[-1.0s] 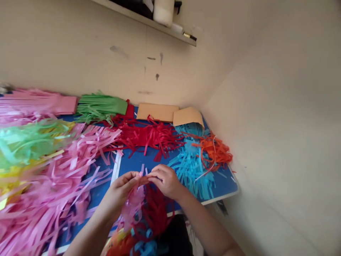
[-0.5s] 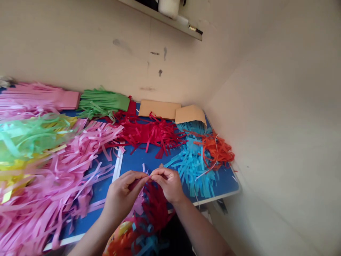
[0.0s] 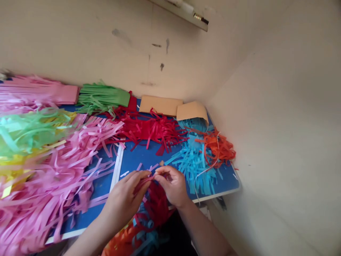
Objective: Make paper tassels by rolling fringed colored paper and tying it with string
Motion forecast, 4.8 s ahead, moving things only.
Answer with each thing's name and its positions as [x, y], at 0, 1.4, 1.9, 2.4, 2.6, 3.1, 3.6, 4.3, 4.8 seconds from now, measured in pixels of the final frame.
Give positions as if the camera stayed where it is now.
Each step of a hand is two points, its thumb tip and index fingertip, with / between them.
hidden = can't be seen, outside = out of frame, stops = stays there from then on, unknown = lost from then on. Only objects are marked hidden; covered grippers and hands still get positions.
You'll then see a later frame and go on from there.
pink paper tassel: [143, 188] hidden hidden [140, 196] [150, 197] [136, 199] [137, 199] [147, 200] [135, 208]
white string: [208, 169] [208, 169] [205, 169] [205, 177] [184, 184] [154, 186] [150, 182] [155, 181] hidden
right hand: [155, 177]/[154, 173] [208, 142]/[204, 145] [226, 135]/[222, 135] [194, 146]/[193, 147] [151, 171]/[151, 171] [152, 176]/[150, 180] [151, 181]/[149, 186] [155, 175]/[152, 178] unknown

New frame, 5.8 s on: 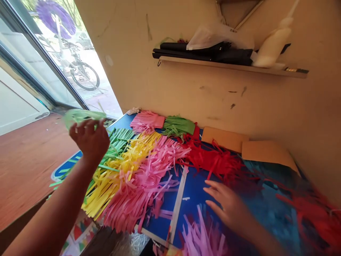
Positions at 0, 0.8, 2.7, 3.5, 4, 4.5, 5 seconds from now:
light green fringed paper: [84, 118] [192, 172] stops
left hand: [105, 125]/[104, 119] [134, 159]/[141, 157] unknown
right hand: [209, 199]/[203, 191] [199, 194]/[195, 190] [198, 172]/[201, 163] [199, 173]/[200, 167] [199, 168]/[198, 170] [198, 173]/[196, 175] [200, 173]/[200, 175]

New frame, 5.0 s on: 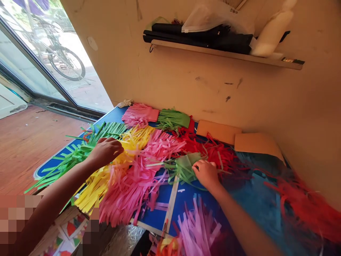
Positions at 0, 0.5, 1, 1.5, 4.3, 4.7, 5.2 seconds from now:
yellow fringed paper: hidden hidden [126, 157] [125, 160] [194, 144] [212, 171] [205, 182]
left hand: [123, 150]/[122, 152] [120, 161]/[119, 161] [121, 173]/[117, 177] [121, 161]/[122, 165] [193, 160]/[192, 159] [203, 187]/[211, 184] [204, 194]/[210, 192]
right hand: [194, 165]/[194, 167] [184, 163]/[185, 165] [141, 153]/[139, 151] [134, 159]/[135, 159] [192, 228]/[178, 181] [237, 174]/[216, 169] [208, 199]/[205, 185]

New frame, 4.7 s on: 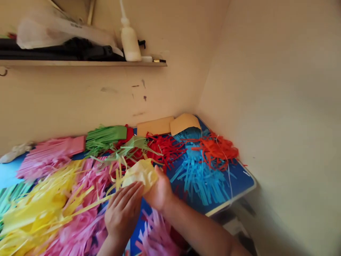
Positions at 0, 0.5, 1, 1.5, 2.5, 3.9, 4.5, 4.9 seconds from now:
yellow fringed paper: [141, 174] [149, 184] [147, 187] [151, 182] [155, 184] [154, 183] [153, 180] [154, 179]
left hand: [139, 194]/[143, 186] [151, 196]/[157, 190] [103, 203]/[107, 195] [143, 199]/[143, 181] [149, 186]/[149, 189] [147, 192]/[150, 189] [145, 181]/[143, 185] [145, 179]/[144, 180]
right hand: [157, 164]/[145, 170] [155, 197]/[149, 187] [164, 180]/[153, 181] [158, 184]/[153, 180] [162, 180]/[165, 183] [166, 184]/[160, 181] [161, 174]/[164, 177] [161, 172]/[165, 172]

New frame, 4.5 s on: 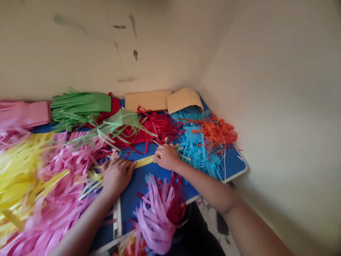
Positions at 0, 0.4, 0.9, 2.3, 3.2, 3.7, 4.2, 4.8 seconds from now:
yellow fringed paper: [144, 161] [145, 160] [143, 160] [147, 168] [149, 164] [146, 166] [148, 167] [150, 164]
left hand: [135, 163]/[133, 167] [135, 161]/[133, 161] [138, 165]/[140, 162] [135, 173]/[134, 177] [144, 168]/[145, 168] [142, 169]/[145, 170] [138, 169]/[135, 171] [142, 168]/[149, 166]
right hand: [154, 156]/[157, 158] [154, 153]/[158, 153] [147, 159]/[148, 159] [158, 163]/[160, 163] [153, 162]/[154, 162] [149, 164]/[151, 165] [157, 162]/[159, 162] [154, 161]/[156, 163]

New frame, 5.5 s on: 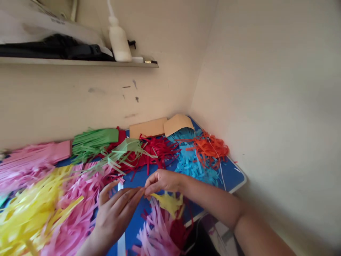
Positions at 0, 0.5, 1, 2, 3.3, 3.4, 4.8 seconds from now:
white string: [220, 165] [220, 165] [220, 165] [220, 165] [220, 165] [220, 165] [200, 216]
yellow fringed paper: [157, 197] [146, 221] [148, 215] [151, 204] [155, 204] [156, 203] [155, 221]
left hand: [136, 196]/[143, 193] [137, 212]/[144, 206] unknown
right hand: [142, 196]/[146, 199] [134, 207]/[139, 202] [171, 165]/[169, 165] [160, 204]/[159, 196] [162, 205]/[163, 206] [163, 205]/[164, 207] [182, 177]/[182, 180]

